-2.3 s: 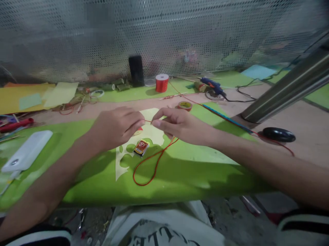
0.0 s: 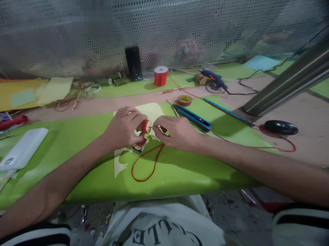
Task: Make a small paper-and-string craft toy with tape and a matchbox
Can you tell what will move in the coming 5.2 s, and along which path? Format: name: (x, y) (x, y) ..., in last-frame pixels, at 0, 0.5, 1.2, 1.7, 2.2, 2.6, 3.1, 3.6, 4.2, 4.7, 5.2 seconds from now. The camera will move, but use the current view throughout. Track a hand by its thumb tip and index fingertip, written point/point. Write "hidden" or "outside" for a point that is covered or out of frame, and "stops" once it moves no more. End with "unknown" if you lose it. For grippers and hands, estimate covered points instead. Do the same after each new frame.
left hand: (143, 132)/(146, 122) (144, 132)/(147, 122) (145, 130)/(146, 121) (144, 129)/(145, 119) (144, 130)/(145, 120) (145, 131)/(145, 121) (143, 130)/(143, 119) (145, 130)/(144, 119) (146, 129)/(144, 116) stops
right hand: (155, 127)/(153, 131) (154, 126)/(153, 129) (158, 124)/(152, 127) (153, 127)/(151, 119) (156, 121)/(154, 123) (157, 125)/(149, 123) (156, 123)/(155, 124) (157, 121)/(151, 122) (158, 121)/(149, 118) (159, 120)/(150, 117) (153, 128)/(148, 111)

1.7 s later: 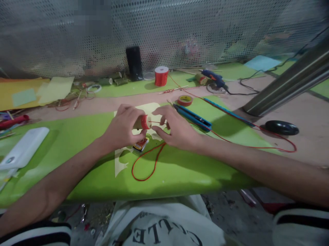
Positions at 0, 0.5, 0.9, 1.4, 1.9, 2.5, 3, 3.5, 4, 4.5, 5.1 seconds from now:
red string: (151, 175) (151, 175) (151, 175) (151, 175) (151, 175) (151, 174) (151, 174) (151, 174) (151, 174) (151, 173) (121, 110)
paper toy with red tape band: (143, 122) (143, 124) (144, 124) (142, 123) (142, 122) (141, 121) (143, 121) (142, 121) (150, 119) (155, 112) (155, 120)
left hand: (145, 129)/(145, 119) (145, 130)/(145, 120) (145, 131)/(145, 121) (143, 130)/(144, 119) (145, 130)/(144, 119) (146, 129)/(145, 115) (148, 129)/(147, 115) (148, 129)/(146, 114) (150, 146)/(147, 103) (132, 123)/(129, 127) (10, 44)/(29, 69)
right hand: (154, 127)/(152, 118) (157, 121)/(154, 123) (157, 125)/(150, 123) (157, 123)/(155, 124) (157, 121)/(152, 122) (159, 120)/(150, 118) (160, 120)/(151, 116) (154, 128)/(149, 111) (155, 119)/(154, 117) (160, 109)/(160, 108) (159, 118)/(160, 119)

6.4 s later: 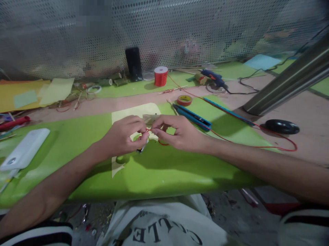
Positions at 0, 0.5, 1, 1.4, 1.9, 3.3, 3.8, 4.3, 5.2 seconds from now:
left hand: (145, 133)/(142, 138) (145, 133)/(141, 140) (148, 135)/(145, 141) (147, 136)/(145, 139) (146, 128)/(145, 126) (151, 135)/(150, 134) (149, 132)/(150, 132) (146, 135)/(154, 134) (152, 133)/(152, 131)
right hand: (152, 131)/(154, 135) (151, 135)/(152, 136) (146, 137)/(152, 135) (149, 136)/(151, 135) (157, 128)/(152, 130) (148, 133)/(154, 133) (150, 131)/(153, 132) (149, 134)/(154, 131) (155, 131)/(149, 133)

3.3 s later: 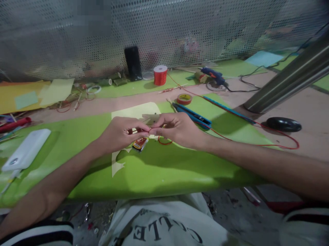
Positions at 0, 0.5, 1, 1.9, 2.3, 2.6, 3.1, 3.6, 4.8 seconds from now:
right hand: (148, 132)/(153, 132) (149, 130)/(152, 131) (148, 133)/(153, 131) (154, 130)/(148, 132) (158, 129)/(151, 135) (153, 131)/(153, 135) (158, 128)/(155, 132) (156, 130)/(155, 136) (147, 132)/(156, 134)

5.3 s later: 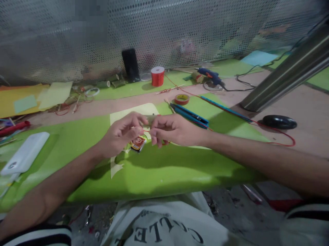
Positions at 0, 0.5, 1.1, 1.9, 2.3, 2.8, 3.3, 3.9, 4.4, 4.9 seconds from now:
red string: (147, 131) (150, 139) (146, 133) (147, 136) (148, 137) (149, 141) (149, 145) (149, 134) (154, 122) (151, 128)
left hand: (144, 131)/(138, 137) (146, 137)/(140, 144) (139, 131)/(136, 138) (144, 136)/(137, 142) (144, 136)/(136, 143) (149, 142)/(143, 148) (146, 145)/(136, 151) (141, 136)/(134, 142) (141, 126)/(137, 130) (143, 129)/(142, 128)
right hand: (146, 137)/(154, 137) (152, 146)/(155, 147) (151, 138)/(148, 128) (154, 140)/(155, 142) (157, 139)/(158, 142) (151, 144)/(153, 142) (152, 147)/(161, 145) (155, 138)/(162, 132) (169, 111)/(180, 112) (148, 124)/(158, 121)

